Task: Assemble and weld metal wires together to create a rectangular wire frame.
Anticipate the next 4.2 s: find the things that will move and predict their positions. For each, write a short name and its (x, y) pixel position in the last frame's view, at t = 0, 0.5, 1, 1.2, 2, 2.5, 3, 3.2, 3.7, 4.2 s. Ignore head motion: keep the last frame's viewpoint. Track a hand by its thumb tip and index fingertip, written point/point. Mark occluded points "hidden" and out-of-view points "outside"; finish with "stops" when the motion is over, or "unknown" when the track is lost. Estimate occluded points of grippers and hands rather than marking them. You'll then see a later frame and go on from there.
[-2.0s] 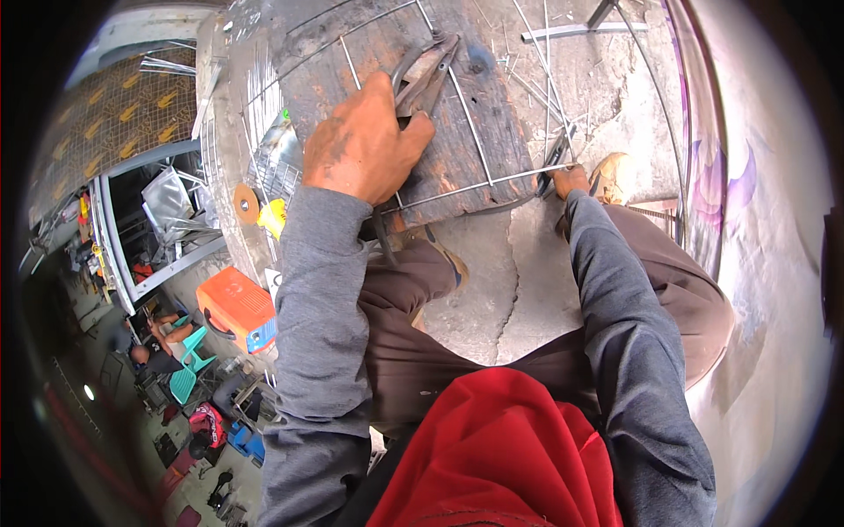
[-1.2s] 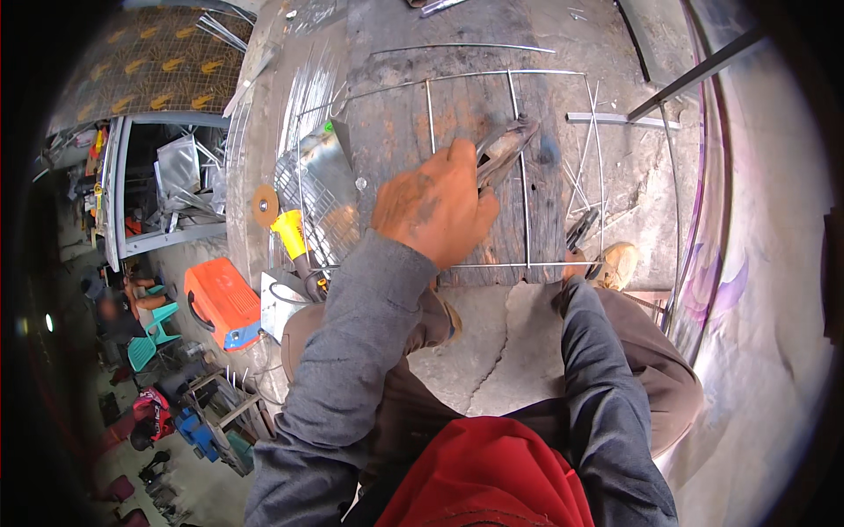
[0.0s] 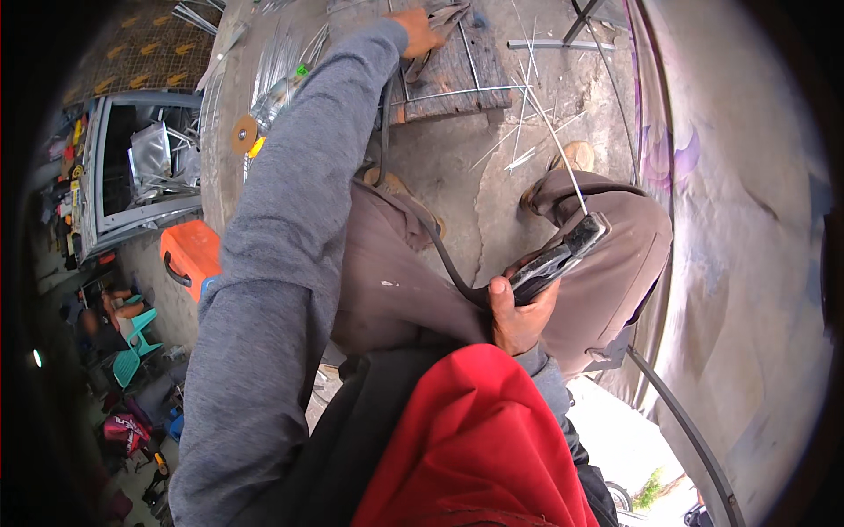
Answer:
black electrode holder with welding rod: (558, 260) (547, 256) (538, 256) (535, 253) (533, 251) (561, 134) (544, 107) (544, 109) (545, 111) (556, 108)
right hand: (499, 278)/(534, 258) (480, 278)/(523, 255) (475, 277)/(518, 262) (476, 275)/(517, 265) (472, 276)/(512, 265) (499, 151)/(525, 163) (486, 127)/(512, 145) (486, 128)/(513, 146) (488, 130)/(514, 142) (507, 126)/(524, 139)

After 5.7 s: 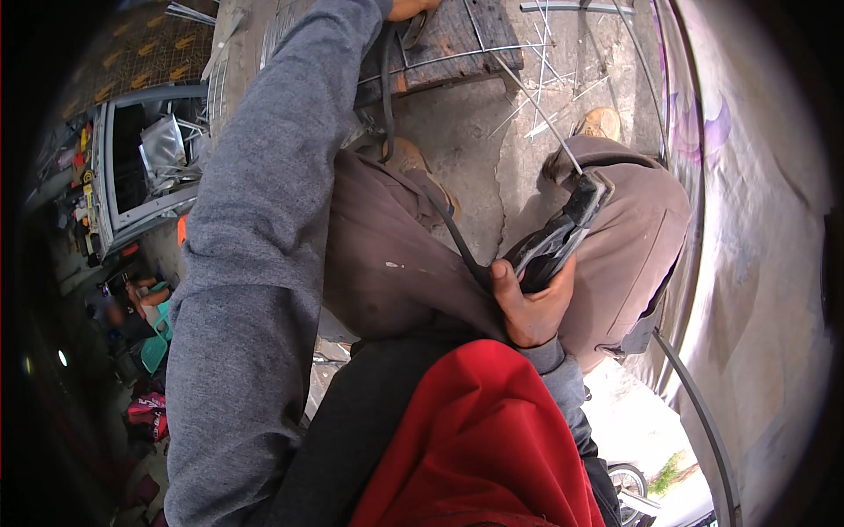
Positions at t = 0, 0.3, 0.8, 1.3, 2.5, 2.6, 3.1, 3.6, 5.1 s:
metal welding ground clamp: (417, 24) (417, 25) (419, 24) (415, 26) (416, 28) (417, 28) (419, 23) outside outside
black electrode holder with welding rod: (563, 232) (562, 230) (560, 229) (564, 230) (570, 230) (570, 230) (572, 227) (614, 103) (547, 0)
left hand: (431, 4)/outside (434, 2)/outside (433, 4)/outside (434, 1)/outside outside (436, 4)/outside (429, 4)/outside (437, 10)/outside (430, 18)/(399, 13)
right hand: (492, 264)/(540, 241) (491, 260)/(538, 240) (492, 259)/(540, 233) (497, 258)/(538, 234) (494, 259)/(545, 225) (496, 257)/(546, 225) (503, 253)/(544, 226) (521, 121)/(567, 116) (487, 28)/(532, 41)

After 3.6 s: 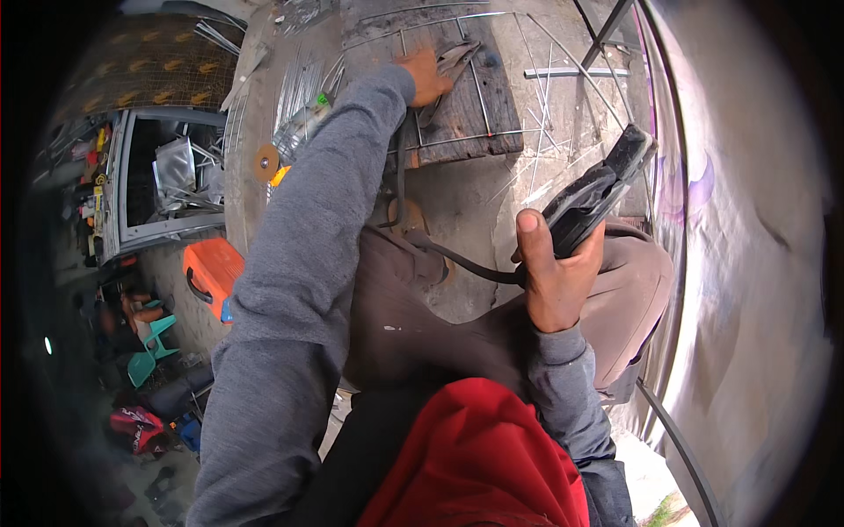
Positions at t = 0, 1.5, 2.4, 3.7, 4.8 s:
black electrode holder with welding rod: (596, 194) (548, 89) (550, 90) (553, 90) (585, 105)
left hand: (450, 85)/(424, 66) (443, 95)/(415, 86) unknown
right hand: (516, 214)/(556, 204) (494, 119)/(531, 128) (497, 120)/(532, 129) (497, 120)/(534, 128) (525, 128)/(549, 128)

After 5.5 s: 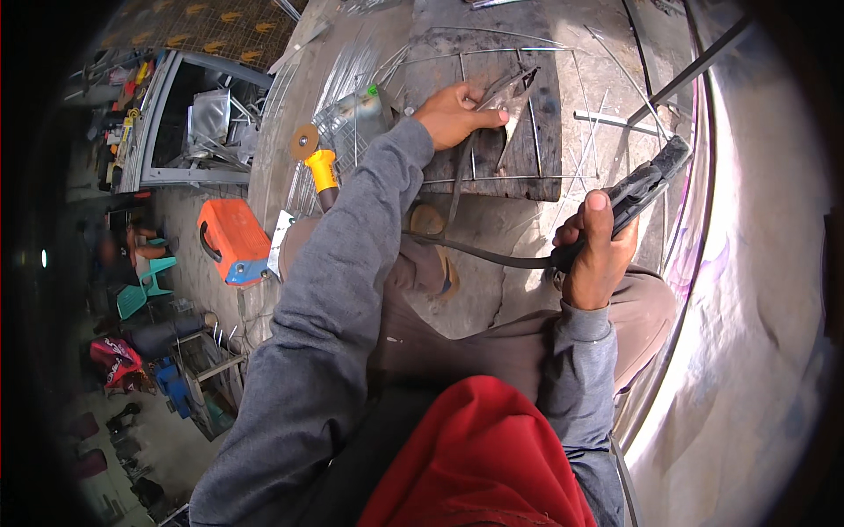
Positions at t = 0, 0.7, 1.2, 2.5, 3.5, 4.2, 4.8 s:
metal welding ground clamp: (510, 95) (545, 139) stops
black electrode holder with welding rod: (637, 192) (646, 212) (650, 217) (623, 208) (626, 207) (628, 204) (619, 203)
short straight metal wire: (494, 32) (494, 32) (501, 35) (340, 109) (341, 98) (345, 96) (381, 96)
left hand: (508, 117)/(484, 104) (498, 110)/(483, 101) (485, 26)/(483, 20) (343, 116)/(344, 117) (370, 121)/(354, 116) (374, 110)/(359, 109) (385, 89)/(388, 89)
right hand: (595, 190)/(597, 204) (609, 214)/(606, 217) (609, 226)/(613, 217) (598, 203)/(602, 200) (596, 205)/(598, 214) (595, 205)/(593, 211) (587, 206)/(590, 208)

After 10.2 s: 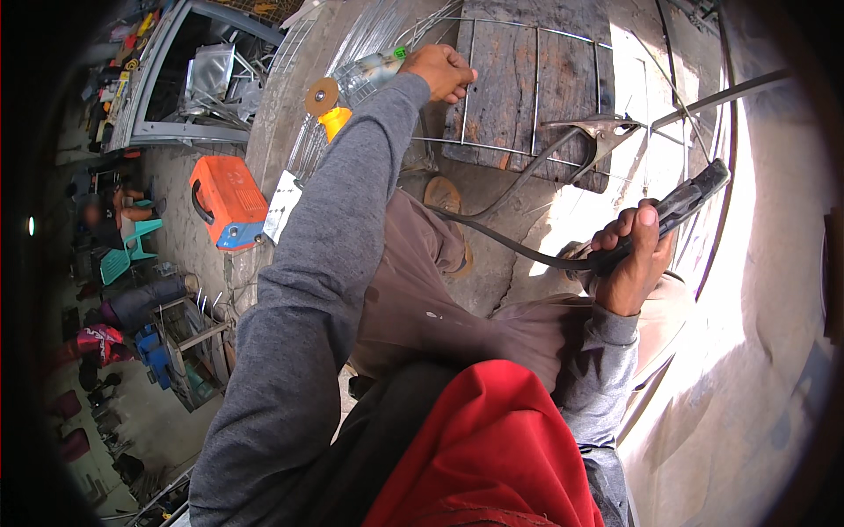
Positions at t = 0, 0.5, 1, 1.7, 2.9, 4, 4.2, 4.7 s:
metal welding ground clamp: (608, 133) (608, 133) (608, 133) (602, 126) (425, 34) (462, 68) stops
black electrode holder with welding rod: (675, 207) (675, 207) (681, 216) (693, 231) (679, 216) (675, 212) stops
left hand: (477, 74)/(464, 76) (479, 75)/(463, 77) (562, 86)/(536, 53) (588, 160)/(558, 106) (413, 64)/(398, 25) (453, 79)/(433, 51) stops
right hand: (651, 204)/(640, 211) (650, 205)/(637, 210) (651, 210)/(640, 220) (669, 222)/(654, 228) (656, 210)/(642, 211) (650, 207)/(636, 216) (649, 206)/(635, 213) (643, 204)/(630, 218)

